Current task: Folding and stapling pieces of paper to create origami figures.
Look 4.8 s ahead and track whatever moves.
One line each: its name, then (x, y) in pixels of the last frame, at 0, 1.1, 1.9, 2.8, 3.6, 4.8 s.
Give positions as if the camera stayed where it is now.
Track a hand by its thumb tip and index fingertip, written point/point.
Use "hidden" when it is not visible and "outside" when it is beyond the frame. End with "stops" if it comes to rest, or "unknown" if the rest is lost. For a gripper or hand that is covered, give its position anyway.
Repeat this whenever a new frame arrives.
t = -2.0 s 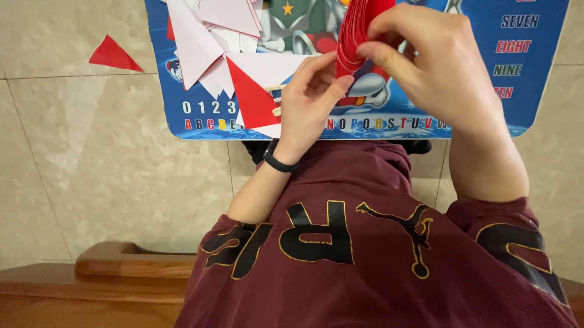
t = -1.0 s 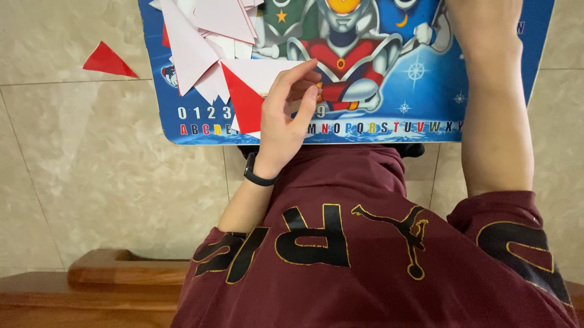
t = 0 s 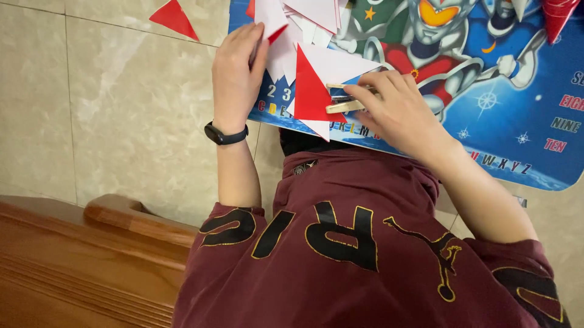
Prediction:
cream stapler: (352, 97) (321, 93) (346, 28) (321, 45) (316, 60) (316, 60)
red and white paper triangle: (273, 29) (316, 41) (305, 62) (289, 94) (419, 81) (428, 99)
left hand: (264, 43)/(259, 26) (287, 68)/(293, 58) (273, 78)/(286, 44) (258, 92)/(279, 75) (361, 86)/(389, 66) (389, 132)/(416, 116)
right hand: (357, 122)/(349, 88) (318, 108)/(325, 78) (354, 48)/(363, 20) (331, 65)/(334, 37) (437, 93)/(447, 51) (445, 138)/(448, 112)

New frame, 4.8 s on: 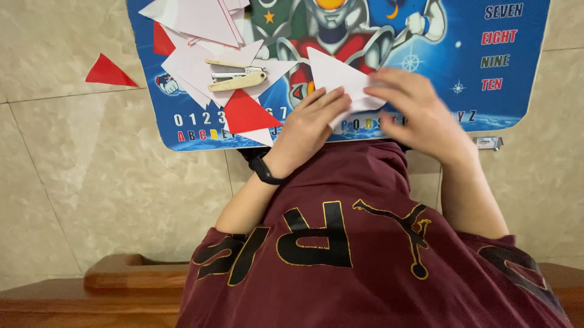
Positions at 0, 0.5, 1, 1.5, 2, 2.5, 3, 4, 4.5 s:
red and white paper triangle: (342, 84) (331, 87) (331, 87) (351, 109) (351, 113) (351, 114) (353, 101) (349, 105) (339, 105)
left hand: (332, 121)/(347, 100) (336, 110)/(300, 63) (330, 112)/(299, 65) (337, 111)/(336, 106) (340, 115)/(339, 108) (340, 117)/(340, 110) (335, 111)/(330, 102) (336, 120)/(332, 103) (323, 116)/(321, 105)
right hand: (380, 113)/(371, 88) (353, 92)/(353, 75) (327, 94)/(337, 67) (349, 89)/(352, 91) (354, 86)/(355, 85) (354, 85)/(354, 86) (371, 73)/(370, 76) (395, 87)/(398, 82) (375, 107)/(379, 93)

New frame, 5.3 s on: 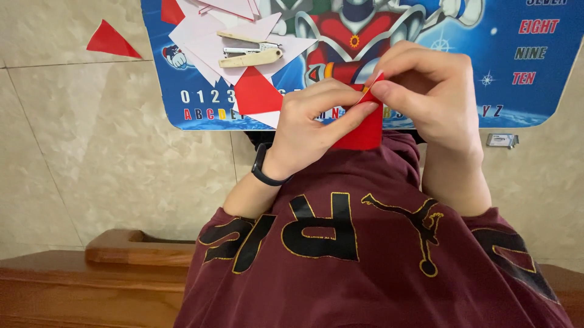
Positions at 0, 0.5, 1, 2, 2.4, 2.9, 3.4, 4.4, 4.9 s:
red and white paper triangle: (361, 123) (359, 125) (353, 124) (351, 108) (319, 57) (369, 33) (374, 61) stops
left hand: (369, 110)/(366, 101) (367, 106)/(365, 98) (362, 99)/(360, 93) (351, 55)/(354, 50) (281, 10)/(288, 4) (306, 72)/(295, 30) (363, 110)/(370, 81) (359, 70)/(357, 61) (358, 68)/(355, 61)
right hand: (379, 87)/(378, 83) (381, 78)/(382, 80) (377, 76)/(379, 77) (368, 83)/(377, 83) (382, 96)/(388, 95) (391, 59)/(398, 59) (377, 99)/(379, 92) (381, 59)/(386, 47) (385, 79)/(387, 58)

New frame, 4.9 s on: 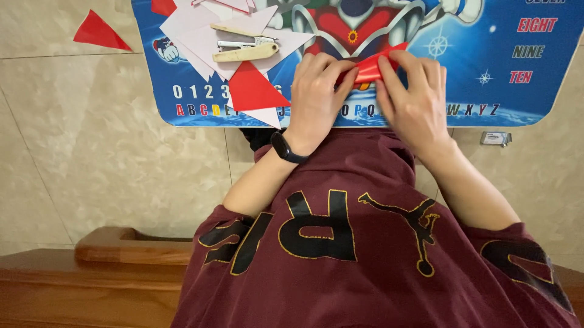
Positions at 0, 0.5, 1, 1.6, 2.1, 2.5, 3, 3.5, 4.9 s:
red and white paper triangle: (370, 68) (370, 70) (373, 67) (363, 69) (374, 66) (363, 71) (366, 69) (368, 71) (383, 71)
left hand: (355, 73)/(353, 65) (354, 73)/(352, 65) (357, 74)/(354, 66) (334, 76)/(328, 71) (345, 115)/(351, 79) (343, 121)/(330, 77) (352, 121)/(349, 81) (355, 120)/(357, 81) (369, 95)/(367, 57)
right hand: (382, 83)/(384, 62) (381, 85)/(383, 62) (365, 103)/(374, 65) (359, 108)/(363, 70) (358, 110)/(361, 72) (358, 109)/(360, 72) (361, 111)/(360, 73) (391, 112)/(382, 85) (400, 112)/(394, 86)

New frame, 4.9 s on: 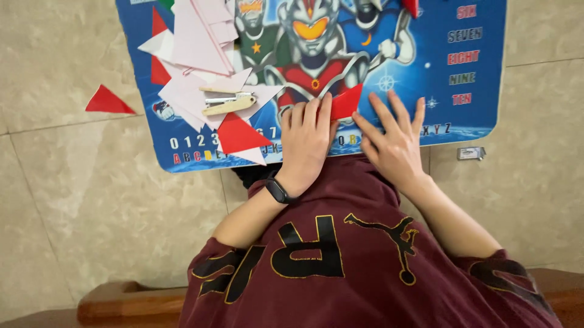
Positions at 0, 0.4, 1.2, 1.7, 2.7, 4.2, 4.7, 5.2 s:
red and white paper triangle: (341, 104) (347, 106) (334, 86) (335, 97) (333, 114) (361, 98) (366, 99) (369, 98)
left hand: (335, 124)/(325, 94) (340, 129)/(337, 116) (334, 98)/(322, 71) (324, 98)/(317, 65) (321, 100)/(322, 85) (321, 114)/(320, 98) (330, 119)/(329, 107) (334, 122)/(330, 110)
right hand: (365, 135)/(355, 115) (356, 127)/(359, 97) (346, 86)/(357, 59) (346, 87)/(349, 73) (332, 119)/(333, 111) (342, 117)/(341, 107) (342, 116)/(339, 113) (345, 109)/(341, 118)

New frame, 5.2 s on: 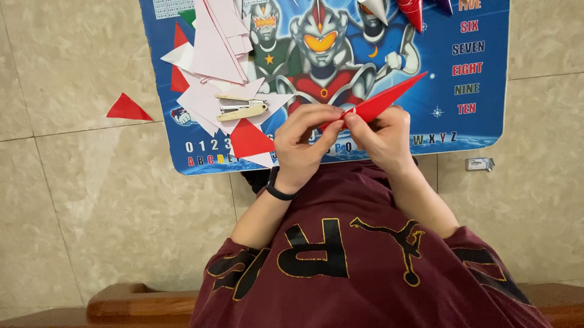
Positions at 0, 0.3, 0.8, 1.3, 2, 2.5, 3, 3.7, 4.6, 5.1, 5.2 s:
cream stapler: (242, 108) (242, 108) (242, 108) (242, 108) (232, 111) (287, 112) (302, 114) (315, 119) (294, 105) (281, 103) (281, 103)
red and white paper triangle: (374, 104) (375, 103) (377, 97) (346, 102) (205, 96) (256, 86) (306, 89) (313, 106) (250, 78) (331, 88) (336, 88)
left hand: (340, 126)/(336, 114) (339, 124)/(335, 114) (340, 124)/(333, 106) (303, 120)/(303, 111) (187, 124)/(187, 116) (226, 112)/(228, 106) (267, 112)/(264, 104) (297, 131)/(284, 111) (241, 108)/(230, 94) (308, 115)/(304, 95) (312, 116)/(308, 95)
right hand: (350, 114)/(347, 123) (350, 116)/(348, 121) (355, 107)/(351, 118) (326, 127)/(329, 126) (236, 123)/(227, 97) (282, 131)/(278, 104) (295, 132)/(289, 102) (311, 132)/(305, 108) (294, 122)/(288, 90) (316, 125)/(317, 112) (320, 123)/(320, 113)

